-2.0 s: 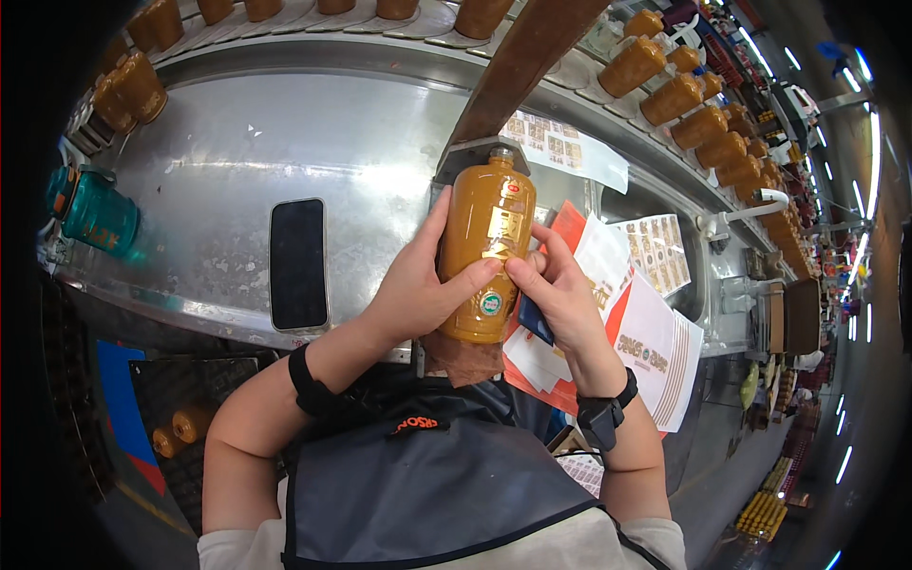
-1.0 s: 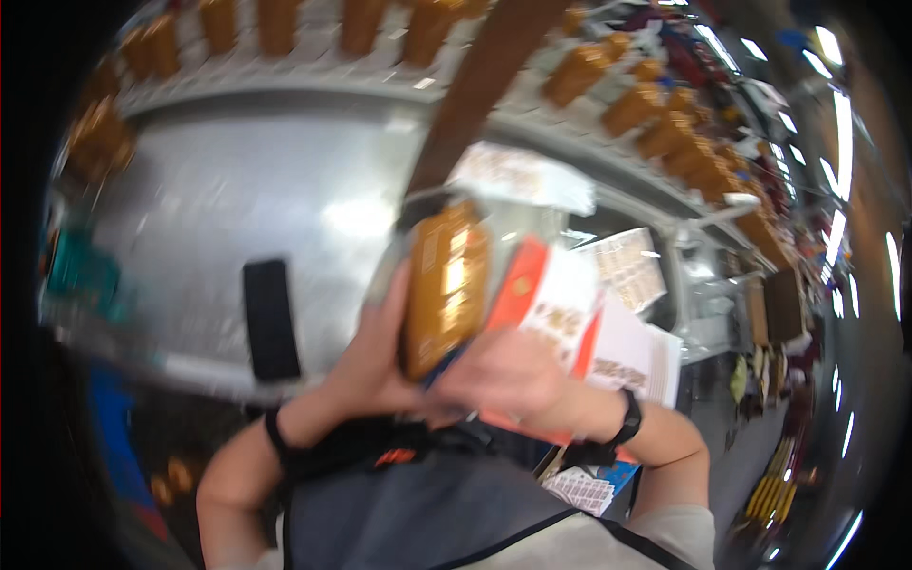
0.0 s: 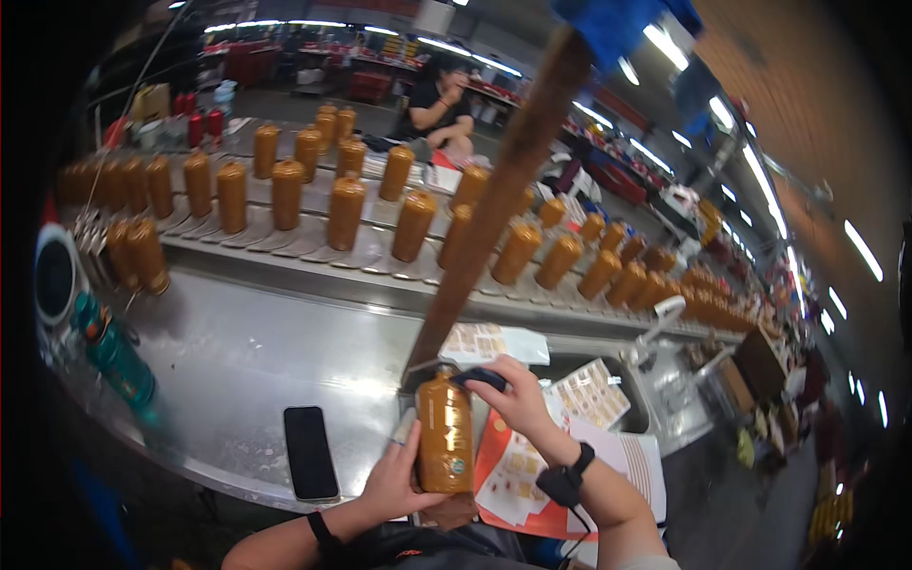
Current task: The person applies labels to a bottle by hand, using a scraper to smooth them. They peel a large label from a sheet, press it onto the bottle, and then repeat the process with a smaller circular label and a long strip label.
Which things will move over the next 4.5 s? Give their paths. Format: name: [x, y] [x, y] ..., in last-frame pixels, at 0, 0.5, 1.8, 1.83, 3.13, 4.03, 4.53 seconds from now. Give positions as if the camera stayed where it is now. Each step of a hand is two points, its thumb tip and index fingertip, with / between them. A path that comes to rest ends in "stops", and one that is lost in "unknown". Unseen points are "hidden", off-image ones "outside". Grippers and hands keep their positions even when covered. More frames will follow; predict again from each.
amber bottle with gold characters: [445, 432] [429, 432] [305, 424] [305, 425] [211, 400] [160, 383] [140, 376]
dark blue scraper: [480, 379] [491, 394] [307, 406] [293, 451] [181, 453] [160, 340] [131, 324]
left hand: [446, 497]/[411, 421] [432, 498]/[399, 422] [306, 493]/[280, 404] [302, 492]/[278, 405] [211, 473]/[193, 386] [159, 449]/[146, 366] [141, 439]/[128, 357]
right hand: [467, 404]/[461, 390] [483, 404]/[483, 397] [307, 423]/[298, 410] [298, 452]/[285, 439] [193, 458]/[174, 445] [161, 348]/[157, 332] [126, 336]/[133, 324]

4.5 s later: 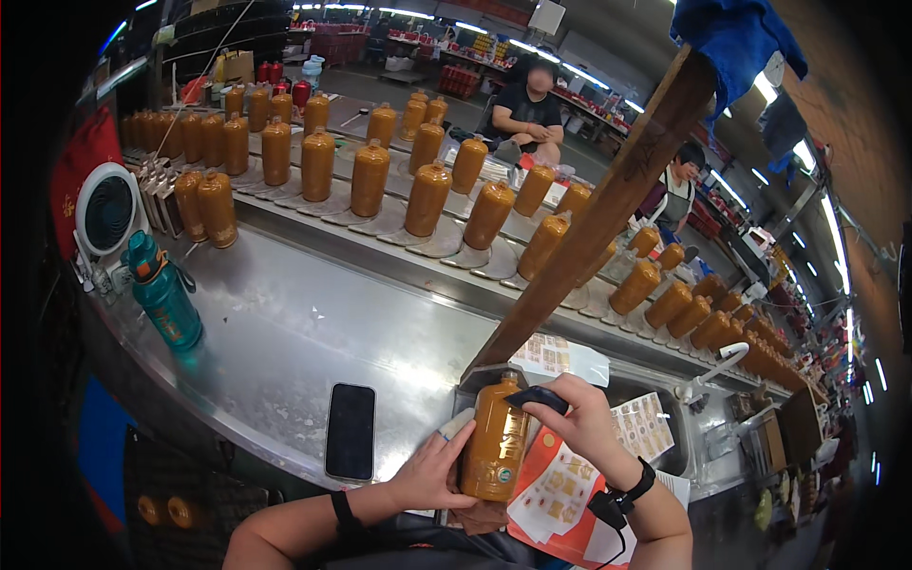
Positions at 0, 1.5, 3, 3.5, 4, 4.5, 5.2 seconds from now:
amber bottle with gold characters: [494, 439] [399, 415] [398, 408] [398, 408] [400, 407] [393, 405] [406, 403]
dark blue scraper: [536, 399] [410, 358] [438, 393] [477, 390] [410, 398] [547, 513] [646, 569]
left hand: [478, 500]/[471, 420] [376, 475]/[376, 391] [371, 472]/[369, 383] [369, 466]/[367, 380] [369, 467]/[372, 382] [363, 460]/[370, 387] [382, 453]/[379, 376]
right hand: [528, 412]/[535, 398] [410, 364]/[412, 353] [435, 405]/[428, 386] [467, 399]/[475, 386] [412, 410]/[406, 399] [419, 373]/[417, 362] [647, 560]/[648, 565]

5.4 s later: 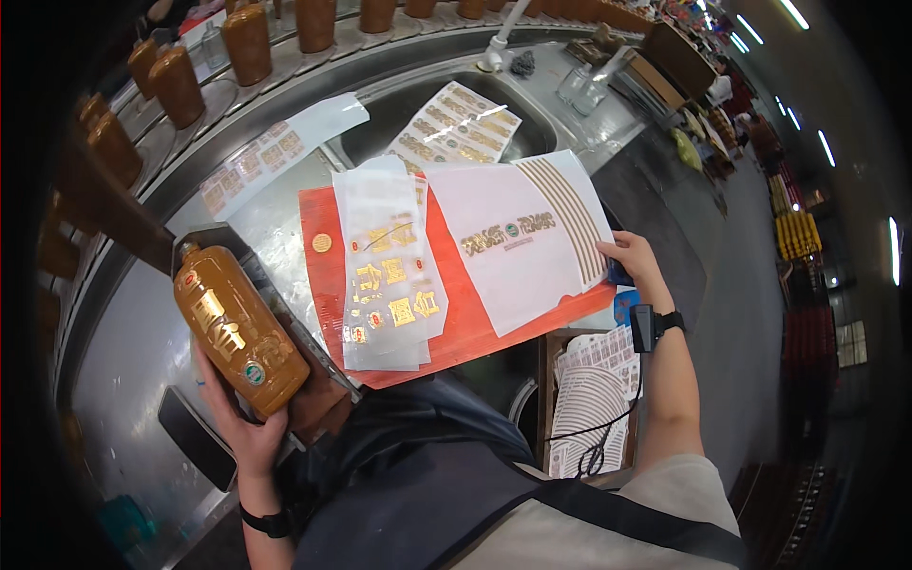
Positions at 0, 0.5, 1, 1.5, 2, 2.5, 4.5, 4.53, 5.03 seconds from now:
dark blue scraper: [617, 269] [619, 260] [616, 249] [611, 256] [621, 238] [620, 251] [482, 334] [498, 316] [367, 401]
long thin gold strip label: hidden hidden hidden hidden hidden hidden [348, 411] [336, 396] [335, 438]
left hand: [279, 391]/[200, 339] [278, 391]/[198, 340] [274, 391]/[199, 342] [273, 392]/[197, 342] [273, 393]/[197, 344] [271, 393]/[196, 345] [300, 463]/[299, 454] [296, 462]/[295, 453] [328, 456]/[326, 444]
right hand: [598, 246]/[601, 238] [604, 234]/[605, 239] [594, 230]/[598, 235] [596, 229]/[598, 225] [613, 202]/[605, 213] [616, 229]/[615, 229] [410, 327]/[410, 332] [425, 287]/[425, 299] [346, 444]/[338, 424]

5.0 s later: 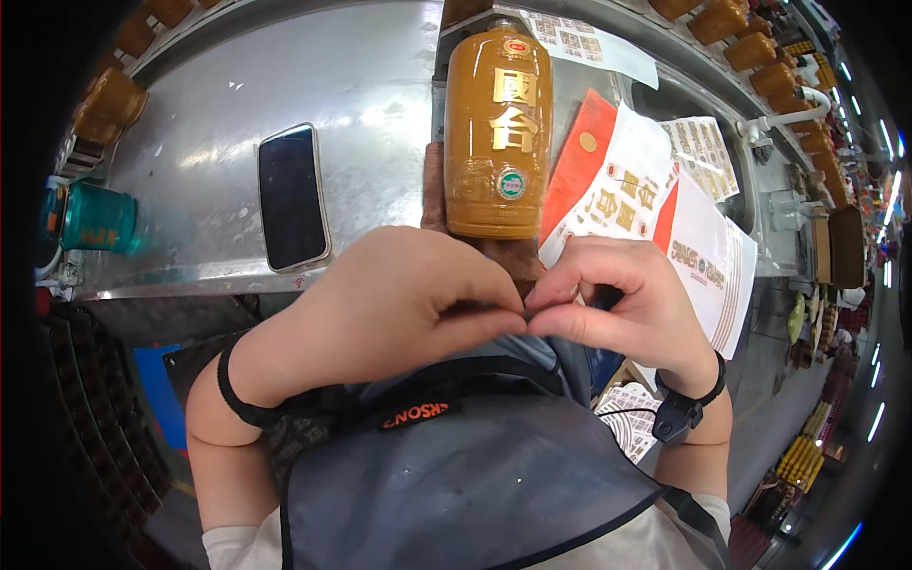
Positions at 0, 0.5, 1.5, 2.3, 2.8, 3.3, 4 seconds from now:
dark blue scraper: [606, 306] [579, 302] [578, 298] [581, 303] [579, 299] [590, 286] [591, 287]
long thin gold strip label: [526, 313] [497, 233] [498, 231] [496, 233] [496, 233] [512, 234] [533, 235]
left hand: [497, 325]/[504, 312] [458, 243]/[458, 246] [460, 239]/[448, 253] [451, 236]/[436, 246] [463, 241]/[445, 133] [488, 276]/[496, 203] [485, 302]/[485, 265]
right hand: [537, 329]/[540, 303] [526, 238]/[542, 246] [525, 235]/[542, 243] [527, 234]/[546, 246] [535, 233]/[555, 244] [554, 231]/[557, 233] [553, 232]/[562, 239]

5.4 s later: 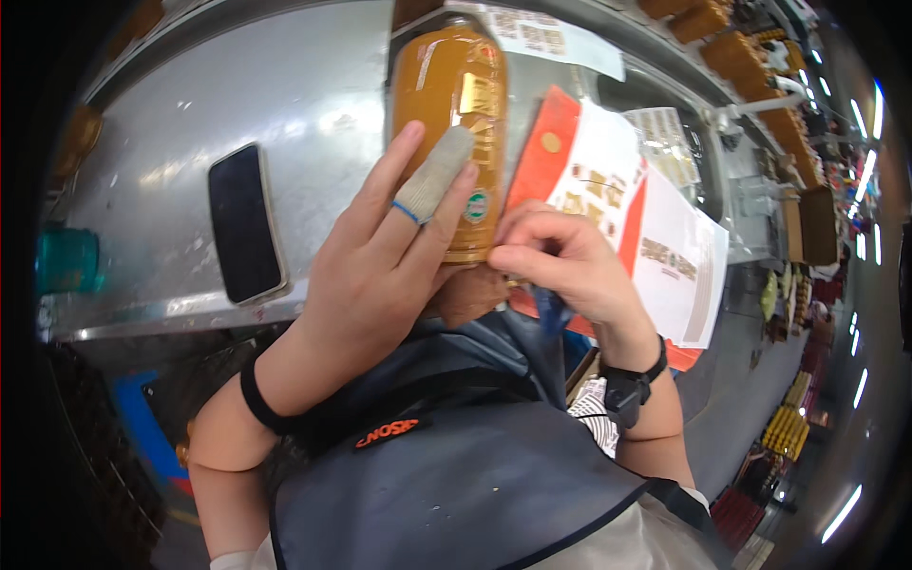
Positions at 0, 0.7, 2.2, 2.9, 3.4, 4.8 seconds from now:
dark blue scraper: [550, 309] [562, 322] [532, 312] [525, 298] [519, 302] [554, 311]
left hand: [439, 248]/[470, 170] [434, 262]/[436, 163] [426, 306]/[454, 290] [432, 300]/[461, 286] [433, 306]/[465, 284] [437, 254]/[426, 149]
right hand: [493, 258]/[507, 266] [505, 263]/[517, 268] [479, 254]/[497, 262] [473, 247]/[490, 255] [467, 249]/[478, 261] [490, 255]/[502, 263]

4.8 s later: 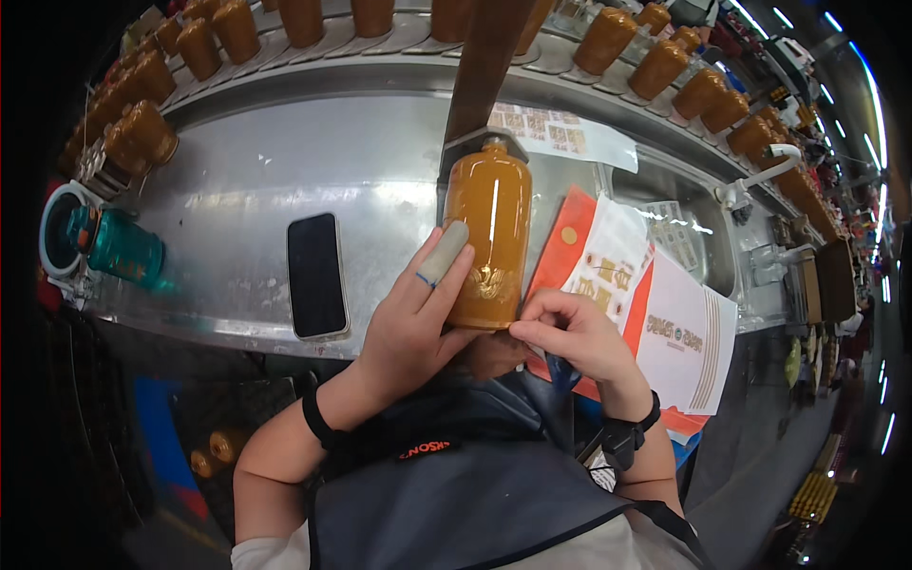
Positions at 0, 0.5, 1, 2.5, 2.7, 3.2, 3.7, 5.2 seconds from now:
left hand: [473, 324]/[470, 246] [472, 332]/[466, 251] [474, 331]/[461, 249] [460, 366]/[485, 351] [461, 365]/[487, 353] [480, 329]/[487, 261] [472, 334]/[460, 261] [472, 339]/[452, 263]

